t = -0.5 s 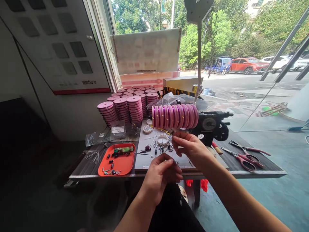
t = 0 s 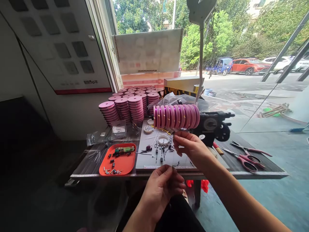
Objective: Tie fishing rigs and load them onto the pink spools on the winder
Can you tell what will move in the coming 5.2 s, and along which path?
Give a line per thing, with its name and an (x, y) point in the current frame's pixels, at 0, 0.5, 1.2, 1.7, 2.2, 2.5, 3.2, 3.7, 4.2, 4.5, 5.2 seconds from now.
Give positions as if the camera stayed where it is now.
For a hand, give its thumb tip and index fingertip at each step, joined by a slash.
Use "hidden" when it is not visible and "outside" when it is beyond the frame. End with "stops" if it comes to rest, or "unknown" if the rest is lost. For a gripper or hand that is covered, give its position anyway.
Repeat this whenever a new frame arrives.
fishing line rig with black beads and sinker: (173, 152) (173, 153) (173, 154) (172, 158) (172, 157) (171, 156) (170, 155) (171, 154) (179, 147) (177, 148) (171, 152)
fishing line rig with black beads and sinker: hidden hidden hidden hidden hidden hidden hidden hidden hidden (179, 147) (177, 161)
left hand: (175, 166)/(175, 171) (173, 170)/(174, 176) (172, 174)/(174, 178) (174, 160)/(176, 159) (177, 159)/(178, 159) (174, 160)/(174, 160) (172, 159)/(172, 159) (172, 160)/(172, 160) (177, 153)/(173, 144) (182, 151)/(186, 158) (175, 178)/(179, 182)
right hand: (174, 136)/(175, 140) (174, 136)/(176, 141) (174, 137)/(176, 142) (174, 154)/(176, 158) (173, 154)/(175, 159) (172, 154)/(174, 158) (170, 153)/(173, 158) (172, 152)/(173, 156) (177, 137)/(176, 141) (179, 138)/(178, 143) (179, 139)/(179, 142)

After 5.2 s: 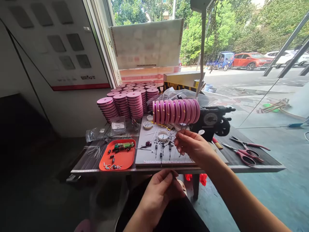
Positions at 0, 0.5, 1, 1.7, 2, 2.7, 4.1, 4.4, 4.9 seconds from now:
fishing line rig with black beads and sinker: (176, 156) (175, 158) (177, 139) (176, 146) (176, 148) (174, 150) (173, 154) (173, 154) (178, 143)
left hand: (174, 173)/(178, 177) (177, 182)/(179, 175) (179, 159)/(186, 158) (180, 154)/(178, 161) (179, 159)/(178, 167) (177, 164)/(176, 170) (178, 158)/(180, 157) (177, 157)/(178, 156) (178, 154)/(176, 156)
right hand: (178, 134)/(178, 137) (180, 134)/(179, 136) (177, 131)/(178, 134) (177, 134)/(181, 140) (177, 133)/(180, 139) (177, 133)/(179, 139) (176, 152)/(176, 159) (175, 151)/(177, 157) (184, 131)/(182, 132)

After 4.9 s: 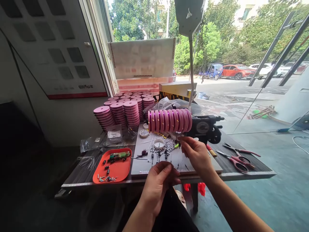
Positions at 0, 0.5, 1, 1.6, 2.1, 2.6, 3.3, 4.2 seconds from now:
fishing line rig with black beads and sinker: (175, 151) (178, 148) (178, 163) stops
fishing line rig with black beads and sinker: hidden hidden (176, 152) (174, 156) (178, 166) (172, 168) (171, 170) (170, 171)
left hand: (174, 164)/(173, 166) (174, 158)/(169, 150) (179, 165)/(183, 174) (176, 171)/(179, 179) (171, 166)/(174, 170) (164, 161)/(167, 164) (166, 169)/(174, 173) (171, 175)/(177, 179)
right hand: (179, 140)/(177, 141) (177, 138)/(176, 141) (178, 138)/(177, 140) (178, 138)/(176, 139) (201, 154)/(195, 152) (177, 178)/(174, 186) outside (170, 166)/(171, 169)

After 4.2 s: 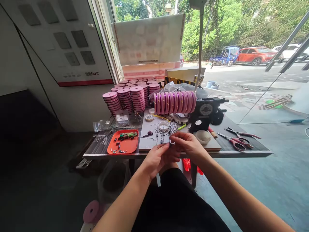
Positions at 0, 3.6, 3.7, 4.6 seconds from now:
fishing line rig with black beads and sinker: (170, 142) (169, 153) (168, 155) (179, 119)
left hand: (171, 145)/(177, 148) (169, 160)/(175, 154) (168, 164)/(174, 157) (179, 125)/(183, 123)
right hand: (171, 137)/(172, 141) (179, 195)/(177, 192) (179, 201)/(177, 199) (178, 111)/(181, 118)

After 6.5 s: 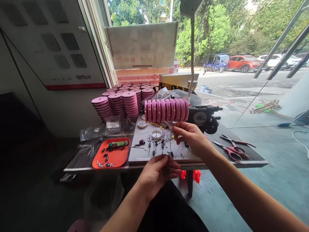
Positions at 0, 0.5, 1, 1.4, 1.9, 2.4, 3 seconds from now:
fishing line rig with black beads and sinker: (170, 141) (173, 149) (172, 155) (174, 152) (173, 151) (172, 149) (170, 145)
left hand: (170, 157)/(172, 163) (170, 160)/(178, 164) (167, 163)/(174, 170) (168, 160)/(175, 168) (170, 161)/(178, 169) (167, 155)/(172, 162) (170, 154)/(170, 159)
right hand: (172, 129)/(174, 134) (171, 135)/(176, 137) (169, 139)/(175, 139) (170, 136)/(176, 138) (172, 136)/(176, 138) (170, 137)/(176, 137) (171, 130)/(175, 135)

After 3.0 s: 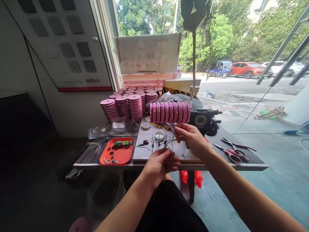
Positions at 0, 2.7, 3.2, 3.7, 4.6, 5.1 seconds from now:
fishing line rig with black beads and sinker: (173, 141) hidden (184, 143) (179, 146) (171, 146) (171, 147)

